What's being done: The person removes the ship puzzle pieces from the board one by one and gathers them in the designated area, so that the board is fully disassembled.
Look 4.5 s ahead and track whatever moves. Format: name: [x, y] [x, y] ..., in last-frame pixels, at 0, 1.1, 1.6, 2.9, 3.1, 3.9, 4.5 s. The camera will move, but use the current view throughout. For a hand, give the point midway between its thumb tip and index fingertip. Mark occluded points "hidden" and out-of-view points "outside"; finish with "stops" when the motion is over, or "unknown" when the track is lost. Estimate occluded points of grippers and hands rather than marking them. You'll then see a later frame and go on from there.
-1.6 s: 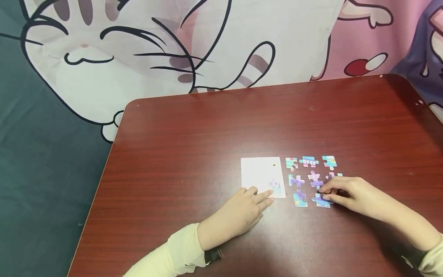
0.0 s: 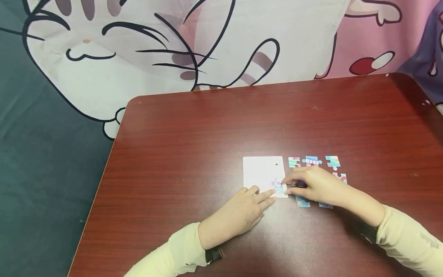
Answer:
purple and blue puzzle corner piece: [277, 185] [276, 185] [276, 186] [298, 187] [309, 190] [344, 199] [351, 200]
right hand: [285, 190] [276, 186] [277, 187] [302, 185] [314, 189] [351, 196] [357, 196]

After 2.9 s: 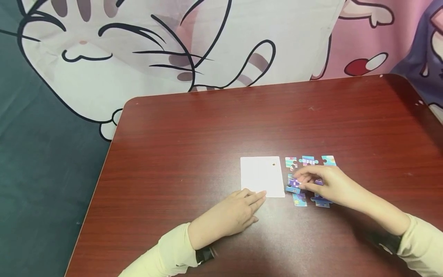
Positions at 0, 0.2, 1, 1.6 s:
purple and blue puzzle corner piece: [294, 186] [305, 189] [340, 198] [346, 199]
right hand: [298, 185] [311, 188] [346, 195] [352, 195]

